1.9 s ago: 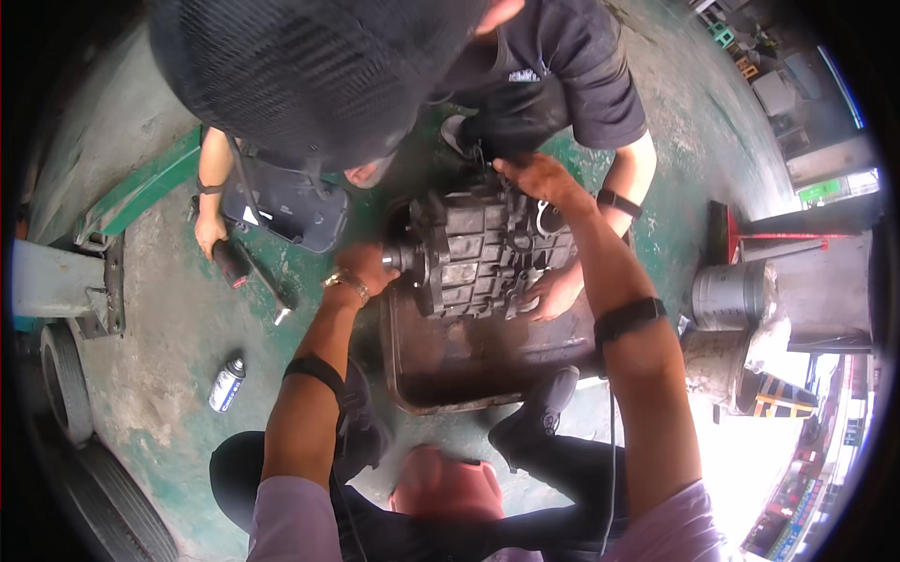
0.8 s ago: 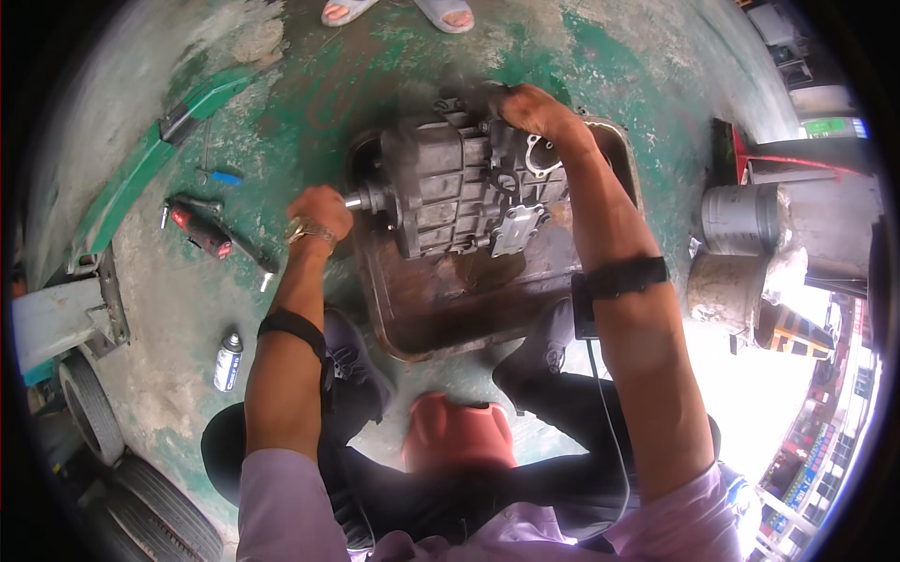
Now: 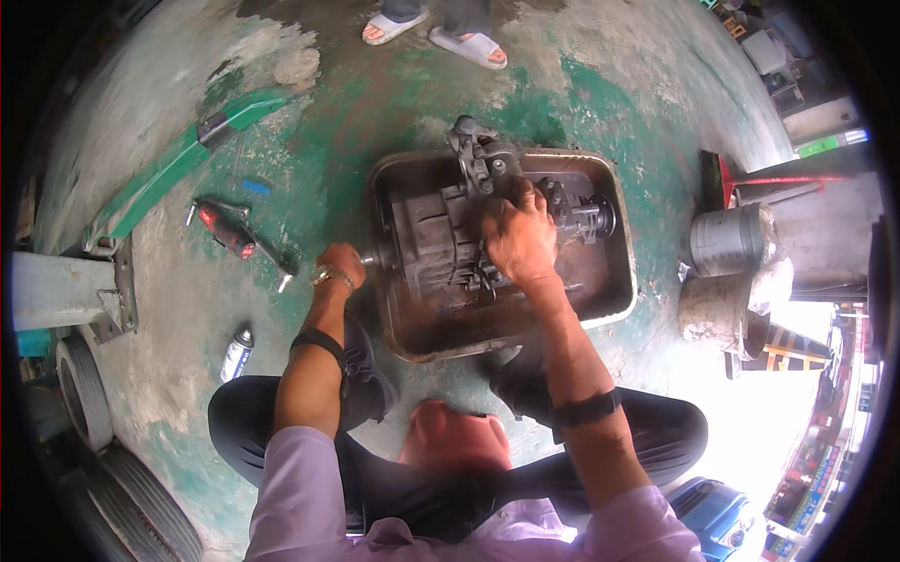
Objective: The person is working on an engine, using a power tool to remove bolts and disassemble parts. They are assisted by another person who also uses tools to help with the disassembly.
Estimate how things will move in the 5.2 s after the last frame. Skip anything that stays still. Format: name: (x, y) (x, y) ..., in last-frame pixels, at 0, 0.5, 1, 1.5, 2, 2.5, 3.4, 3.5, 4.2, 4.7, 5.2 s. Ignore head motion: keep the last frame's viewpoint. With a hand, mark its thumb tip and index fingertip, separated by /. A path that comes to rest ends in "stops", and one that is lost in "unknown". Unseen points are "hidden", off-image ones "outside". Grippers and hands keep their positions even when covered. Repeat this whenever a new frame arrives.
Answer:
grey metal gearbox: (478, 228) (481, 243) (486, 240) (490, 247) (493, 253) (504, 268) (500, 277) (500, 279) (512, 307) (513, 311) (505, 305)
left hand: (352, 264)/(353, 265) (356, 267)/(354, 263) (392, 226)/(374, 226) (410, 231)/(377, 235) (408, 235)/(366, 232) (426, 254)/(372, 242) (409, 257)/(383, 253) (406, 252)/(383, 251) (496, 246)/(489, 241) (498, 252)/(490, 249) (505, 270)/(499, 258)
right hand: (487, 219)/(501, 200) (483, 256)/(496, 237) (478, 262)/(490, 248) (483, 287)/(494, 274) (484, 303)/(492, 288) (493, 326)/(511, 301) (469, 346)/(491, 320) (467, 351)/(489, 325) (521, 355)/(552, 336) (607, 292)/(605, 303) (587, 276)/(595, 295)

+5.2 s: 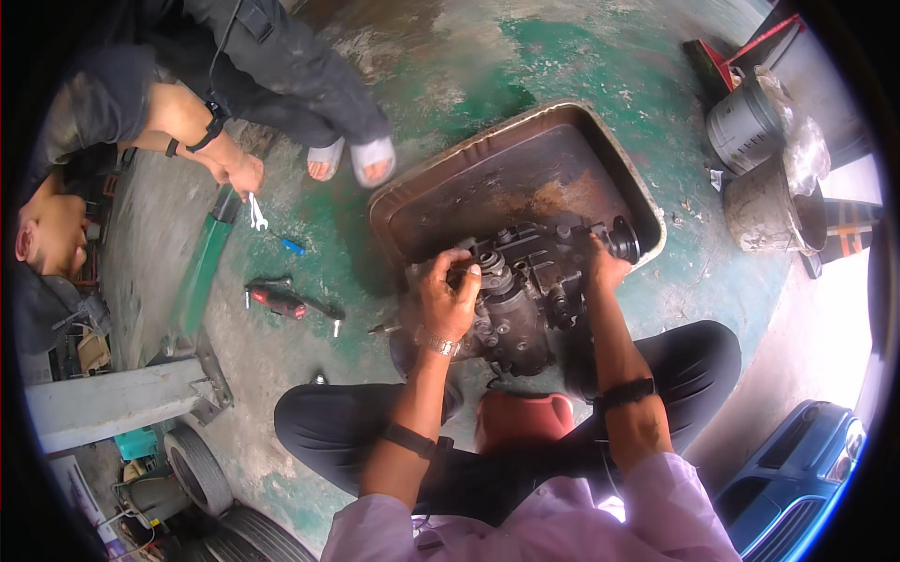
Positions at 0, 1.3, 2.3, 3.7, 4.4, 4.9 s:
grey metal gearbox: (506, 292) (496, 288) (505, 294) (500, 296) (496, 286) (490, 279)
left hand: (475, 266)/(468, 256) (485, 269)/(462, 267) (409, 364)/(426, 351) (383, 343)/(394, 334) (358, 291)/(367, 288) (356, 283)/(370, 286)
right hand: (590, 233)/(612, 247) (575, 190)/(600, 183) (435, 308)/(447, 271) (447, 324)/(431, 285) (509, 293)/(502, 265) (482, 296)/(479, 268)

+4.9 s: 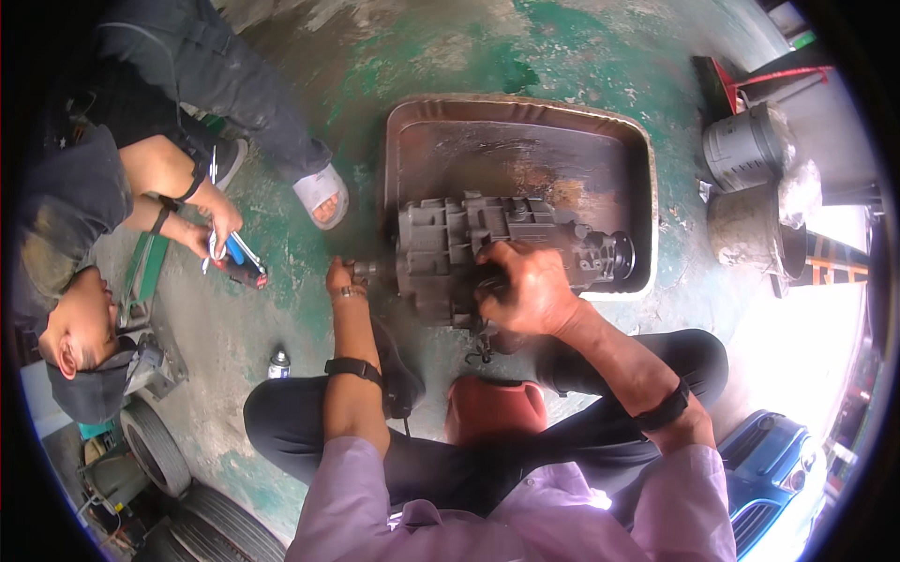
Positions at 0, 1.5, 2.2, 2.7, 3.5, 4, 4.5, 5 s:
grey metal gearbox: (485, 260) (499, 225) (477, 254) (496, 271) (501, 246) (494, 238) stops
round three-eared metal cover: hidden (542, 301) hidden hidden (540, 303) (531, 313) (615, 342) (563, 371)
left hand: (333, 251)/(348, 255) (334, 244)/(345, 243) (345, 256)/(358, 258) (390, 193)/(379, 203) (450, 164)/(441, 165) (448, 138)/(433, 139) (452, 139)/(434, 146) (447, 137)/(430, 147)
right hand: (493, 284)/(493, 253) (457, 110)/(469, 112) (441, 163)/(456, 160) (566, 230)/(570, 221) (526, 316)/(548, 314) (531, 313)/(543, 314) (616, 337)/(596, 320) (573, 360)/(533, 328)

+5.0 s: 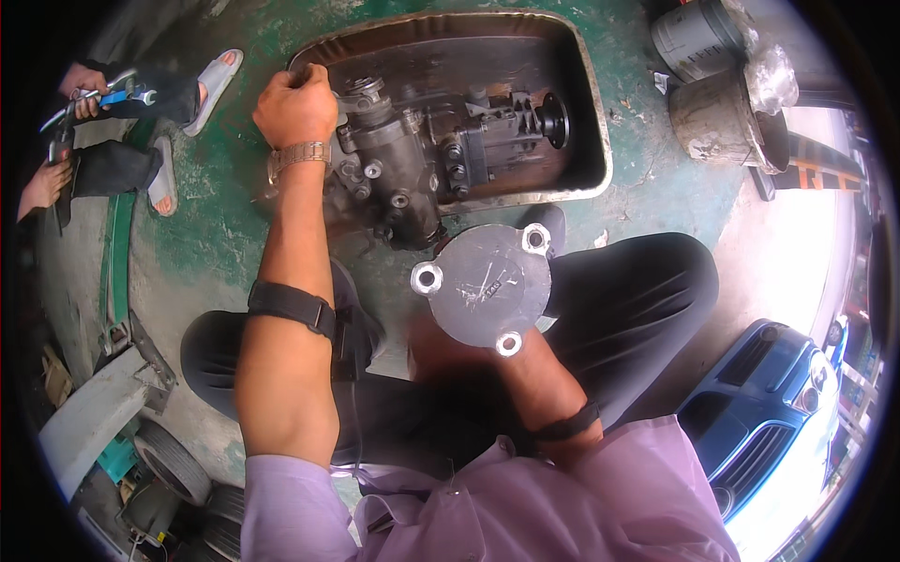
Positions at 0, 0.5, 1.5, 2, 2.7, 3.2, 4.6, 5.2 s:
round three-eared metal cover: (488, 285) (429, 310) (394, 295) (391, 286) (530, 163) (563, 175) (555, 166) (555, 166)
left hand: (313, 64)/(305, 80) (309, 68)/(301, 82) (304, 73)/(301, 84) (305, 74)/(301, 87) (318, 68)/(312, 81) (323, 65)/(315, 77) (355, 66)/(344, 77) (268, 112)/(274, 130)
right hand: (508, 272)/(448, 241) (472, 280)/(414, 254) (441, 273)/(390, 266) (436, 270)/(390, 257) (549, 187)/(522, 170) (574, 175)/(562, 170) (371, 170)/(406, 97) (330, 147)/(402, 71)

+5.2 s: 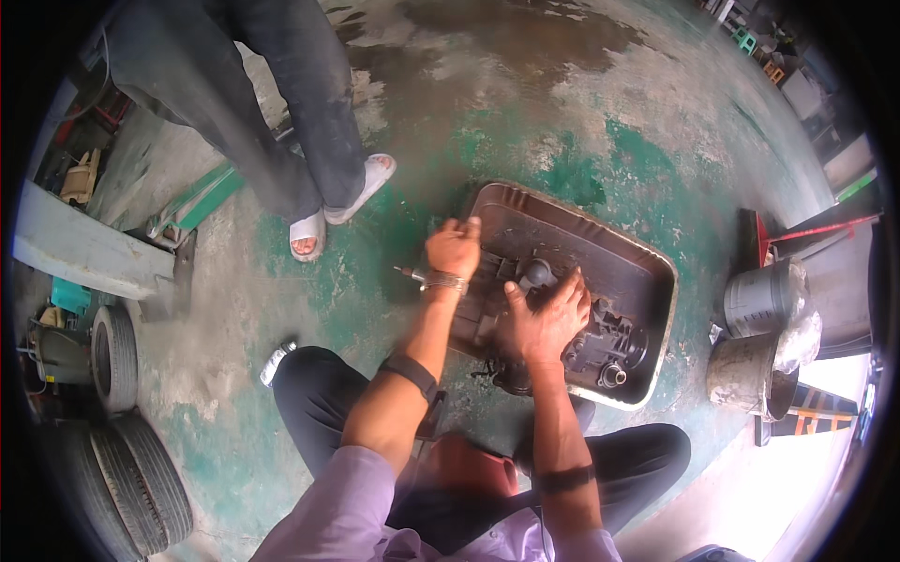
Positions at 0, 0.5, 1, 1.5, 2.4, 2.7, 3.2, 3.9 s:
grey metal gearbox: (532, 320) (535, 305) (539, 294) (534, 269) (553, 236) (552, 238) (542, 254) (537, 246)
brown rectangular drip tray: (562, 292) (562, 292) (562, 292) (562, 292) (562, 292) (562, 292) (562, 292) (554, 309)
left hand: (472, 221)/(459, 233) (410, 242)/(415, 256) (418, 246)/(417, 245) (414, 247)/(415, 251) (437, 214)/(426, 216) (437, 199)/(417, 210) (405, 288)/(394, 305) (412, 295)/(409, 302)
right hand: (509, 287)/(580, 270) (545, 258)/(605, 245) (553, 218)/(599, 208) (540, 175)/(576, 179) (581, 177)/(578, 176) (589, 194)/(588, 184) (654, 262)/(660, 265) (638, 283)/(636, 288)

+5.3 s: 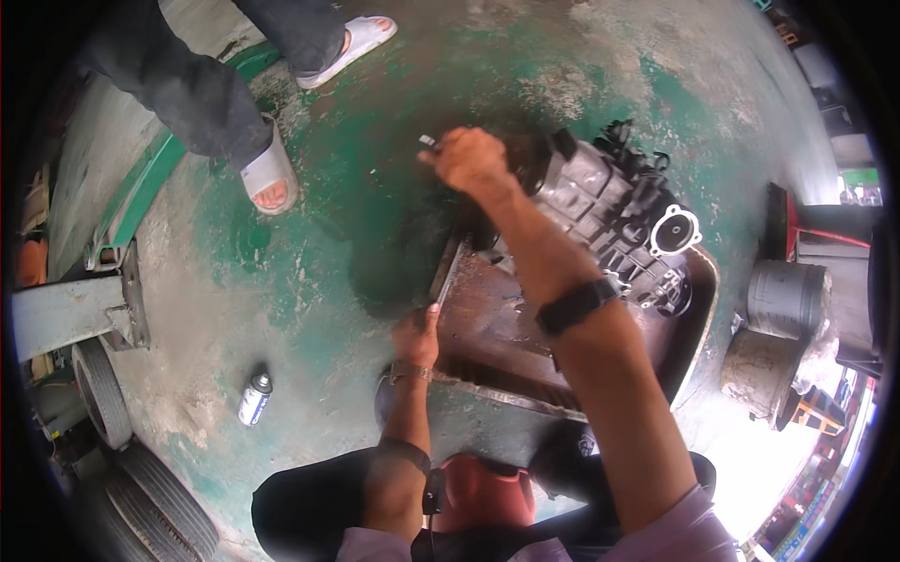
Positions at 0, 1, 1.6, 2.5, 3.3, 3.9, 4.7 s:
grey metal gearbox: (612, 225) (602, 253) (590, 306) (578, 293) (563, 301) (563, 299) (545, 285)
left hand: (434, 304)/(429, 312) (407, 310)/(412, 311) (416, 308)/(416, 310) (427, 288)/(412, 289) (406, 260)/(379, 259) (417, 225)/(385, 224) (398, 317)/(389, 325)
right hand: (419, 156)/(446, 151) (425, 288)/(444, 275) (445, 370)/(456, 355) (556, 398)/(558, 401) (568, 392)/(568, 404) (565, 387)/(566, 406) (556, 382)/(560, 401)

